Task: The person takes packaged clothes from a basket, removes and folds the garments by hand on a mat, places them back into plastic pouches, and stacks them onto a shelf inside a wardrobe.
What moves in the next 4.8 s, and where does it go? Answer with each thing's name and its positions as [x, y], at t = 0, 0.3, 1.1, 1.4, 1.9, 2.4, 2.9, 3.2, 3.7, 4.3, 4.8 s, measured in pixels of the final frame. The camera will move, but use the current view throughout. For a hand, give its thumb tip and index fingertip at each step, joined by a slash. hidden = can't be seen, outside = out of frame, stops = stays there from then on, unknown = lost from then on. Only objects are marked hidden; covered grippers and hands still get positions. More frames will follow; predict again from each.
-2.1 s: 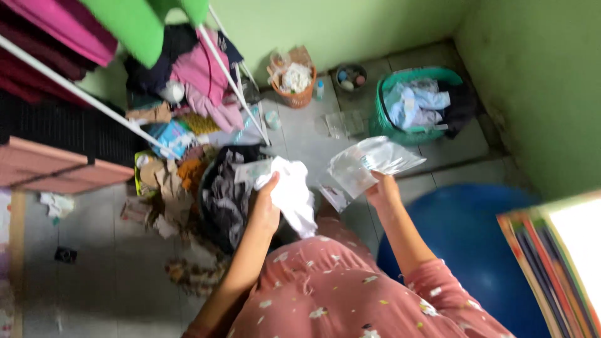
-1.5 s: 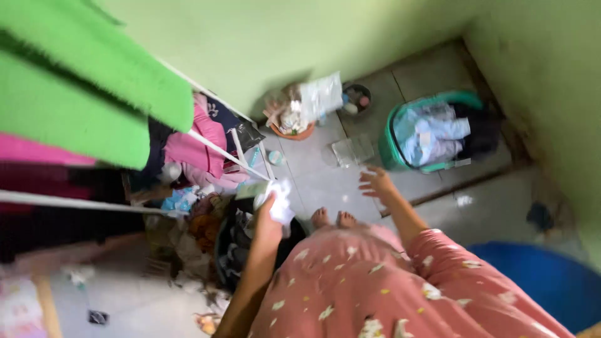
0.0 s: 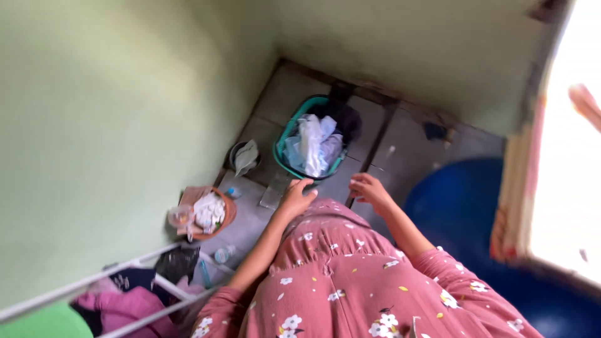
left hand: [315, 192]/[311, 181] [376, 229]/[378, 218] outside outside outside outside outside outside outside outside outside
right hand: [353, 182]/[352, 178] [424, 239]/[417, 230] outside outside outside outside outside outside outside outside outside

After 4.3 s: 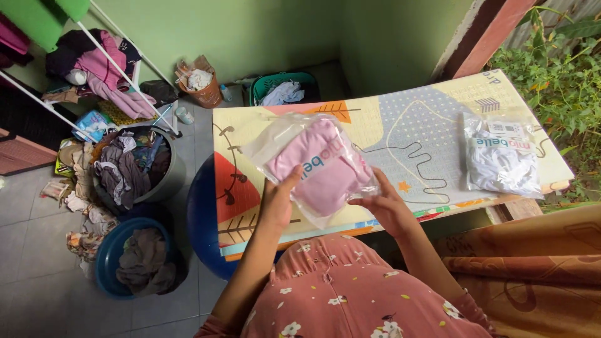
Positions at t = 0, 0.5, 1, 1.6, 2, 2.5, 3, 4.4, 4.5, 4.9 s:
pink garment in plastic pouch: [315, 167] [323, 178] [335, 174] [298, 170] [312, 148] [317, 154] [329, 162] [328, 171] [328, 169] [329, 175]
left hand: [300, 169]/[297, 152] [305, 185]/[305, 163] [303, 215]/[304, 195] [280, 205]/[281, 188] [298, 195]/[299, 186] [306, 218]/[300, 199] [293, 147]/[298, 143] [306, 187]/[292, 180] [312, 188]/[305, 170] [301, 187]/[311, 178]
right hand: [373, 196]/[365, 169] [351, 161]/[347, 149] [372, 154]/[375, 138] [441, 125]/[452, 120] [349, 173]/[342, 178] [363, 176]/[360, 163] [361, 145]/[356, 143] [355, 197]/[365, 198] [355, 196]/[363, 193] [370, 188]/[358, 186]

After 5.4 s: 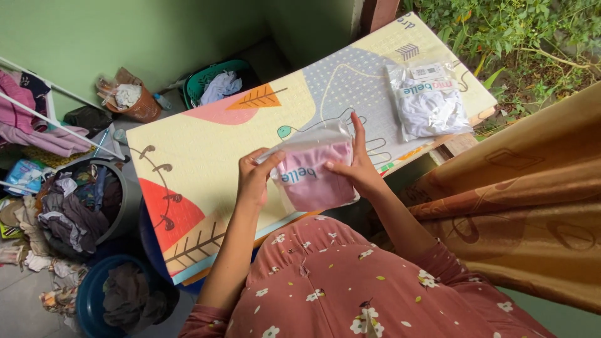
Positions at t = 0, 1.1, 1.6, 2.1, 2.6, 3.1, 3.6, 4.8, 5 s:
pink garment in plastic pouch: [315, 171] [300, 170] [259, 179] [203, 217] [148, 204] stops
white garment in plastic pouch: [428, 100] [382, 146] [342, 176] [255, 129] [239, 168] [237, 157] [238, 153] [227, 162] [225, 158]
left hand: [282, 155]/[281, 159] [269, 164]/[268, 162] [230, 170]/[229, 162] [197, 196]/[192, 191] [188, 204]/[167, 195] [228, 192]/[221, 196] [232, 189]/[221, 194] [194, 138]/[191, 139] [193, 140]/[194, 142]
right hand: [331, 163]/[344, 124] [352, 168]/[362, 155] [348, 142]/[359, 147] [305, 137]/[306, 127] [285, 196]/[276, 181] [290, 178]/[281, 180] [293, 177]/[294, 182] [292, 115]/[294, 116] [292, 118]/[294, 121]

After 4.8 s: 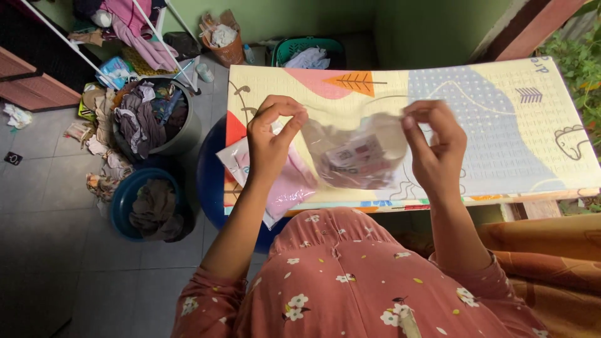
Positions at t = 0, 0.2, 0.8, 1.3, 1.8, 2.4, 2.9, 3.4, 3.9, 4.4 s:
pink garment in plastic pouch: [278, 182] [278, 182] [278, 182] [278, 182] [278, 182] [278, 182] [276, 183] [260, 175] [258, 168] [277, 160]
white garment in plastic pouch: [354, 153] [349, 147] [342, 148] [345, 156] [351, 155] [344, 166] [347, 169] [299, 180] [303, 177] [328, 178]
left hand: [302, 114]/[298, 114] [298, 115]/[297, 117] [311, 135]/[310, 137] [313, 167]/[312, 151] [327, 179]/[339, 173] [289, 150]/[289, 150] [269, 176]/[253, 171] [261, 162]/[240, 155] [285, 168]/[268, 151] [294, 160]/[304, 160]
right hand: [412, 118]/[411, 120] [407, 120]/[407, 124] [396, 156]/[391, 157] [378, 188]/[370, 191] [374, 194]/[389, 175] [372, 128]/[371, 125] [371, 135]/[369, 136] [312, 136]/[316, 143] [317, 134]/[322, 132] [353, 139]/[351, 135]

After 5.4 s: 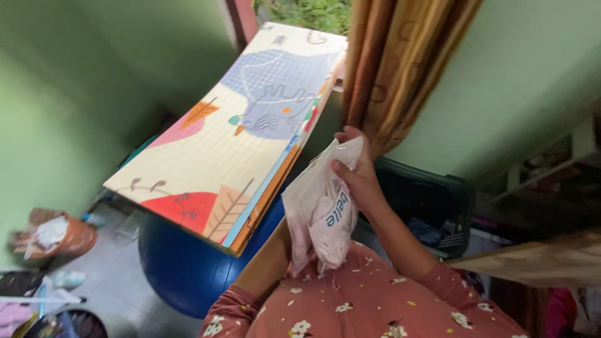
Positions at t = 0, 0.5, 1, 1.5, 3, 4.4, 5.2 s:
pink garment in plastic pouch: [299, 211] [439, 273] outside outside hidden hidden hidden
white garment in plastic pouch: [331, 207] [436, 251] [599, 315] outside hidden hidden hidden
left hand: [338, 182]/[343, 177] [449, 201]/[461, 182] [519, 246]/[551, 257] outside unknown
right hand: [332, 162]/[350, 131] [474, 241]/[476, 219] outside outside unknown

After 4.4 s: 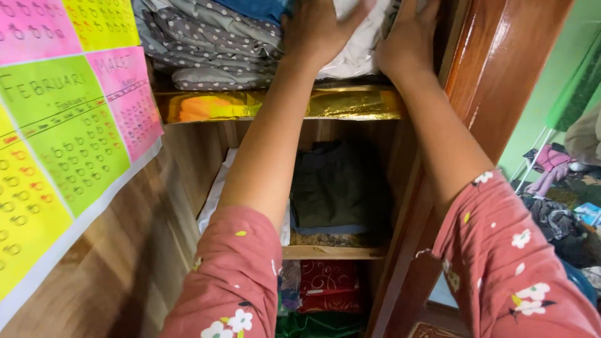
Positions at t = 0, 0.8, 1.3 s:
white garment in plastic pouch: [355, 39] [393, 62] [408, 68]
left hand: [363, 0]/outside [387, 47]/[386, 13] [393, 102]/[408, 39]
right hand: [383, 33]/outside [405, 33]/[428, 7] [405, 93]/[419, 37]

